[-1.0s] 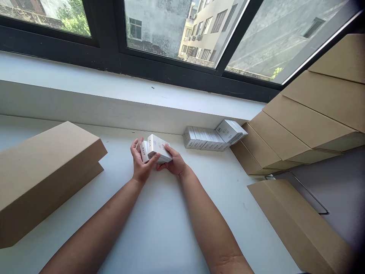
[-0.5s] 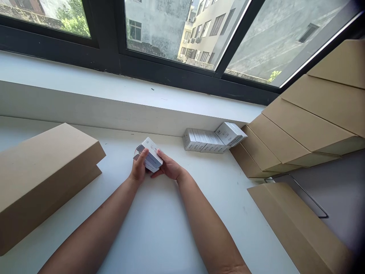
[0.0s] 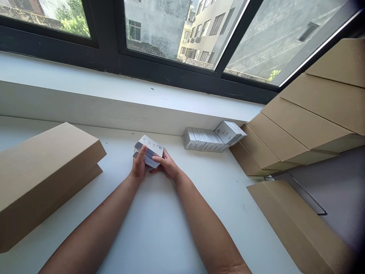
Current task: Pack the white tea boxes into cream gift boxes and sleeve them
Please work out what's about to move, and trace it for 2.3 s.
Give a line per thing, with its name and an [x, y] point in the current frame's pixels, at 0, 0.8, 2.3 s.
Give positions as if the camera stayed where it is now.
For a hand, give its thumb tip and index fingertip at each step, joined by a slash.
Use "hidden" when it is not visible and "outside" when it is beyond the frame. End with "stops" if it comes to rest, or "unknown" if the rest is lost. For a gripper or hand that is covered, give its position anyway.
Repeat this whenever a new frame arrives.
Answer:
pair of white tea boxes: [149, 151] [151, 149] [149, 162]
cream gift box with hinged lid: [295, 225] [295, 225] [267, 218]
left hand: [145, 145]/[151, 148] [145, 145]/[129, 141] [191, 207]/[190, 197]
right hand: [152, 157]/[153, 148] [148, 164]/[159, 152] [270, 218]/[283, 206]

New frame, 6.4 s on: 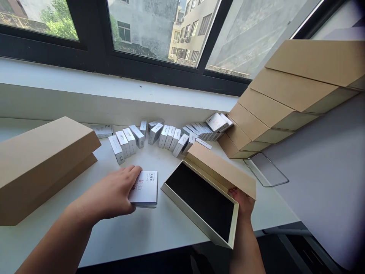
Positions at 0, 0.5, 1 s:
pair of white tea boxes: [143, 188] [197, 190] [193, 188]
left hand: [132, 201]/[139, 185] [184, 205]/[187, 180] [186, 204]/[190, 176]

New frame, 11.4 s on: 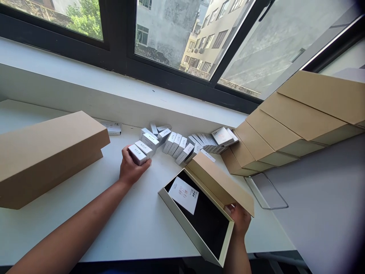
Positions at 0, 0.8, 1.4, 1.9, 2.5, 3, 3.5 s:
pair of white tea boxes: [184, 195] [179, 188] [176, 183] [185, 198] [185, 202] [177, 202] [165, 190]
pair of white tea boxes: [140, 152] [195, 182] [239, 226] [212, 219] [200, 215] [200, 225] [200, 225]
cream gift box with hinged lid: [202, 212] [207, 206] [207, 206] [207, 206] [207, 206] [207, 206] [196, 203]
left hand: [150, 160]/[134, 146] [200, 182]/[182, 157] [206, 227]/[193, 214] [197, 223]/[199, 190] [199, 229]/[199, 194] [185, 232]/[191, 195] [176, 245]/[184, 214]
right hand: [234, 197]/[237, 200] [189, 197]/[209, 170] [255, 224]/[239, 202] [221, 212]/[210, 200] [196, 211]/[197, 189] [234, 204]/[249, 184] [247, 197]/[242, 187]

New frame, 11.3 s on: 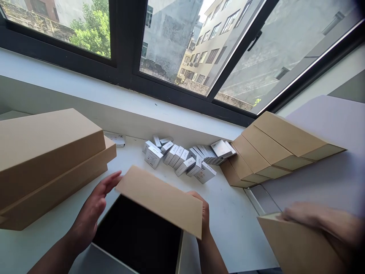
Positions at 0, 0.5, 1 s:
cream gift box with hinged lid: [149, 225] [157, 223] [170, 229]
left hand: [105, 193]/[117, 173] [128, 189]/[133, 179] [151, 186]/[135, 167]
right hand: [185, 203]/[187, 206] [201, 200]/[200, 204] [205, 202]/[205, 204]

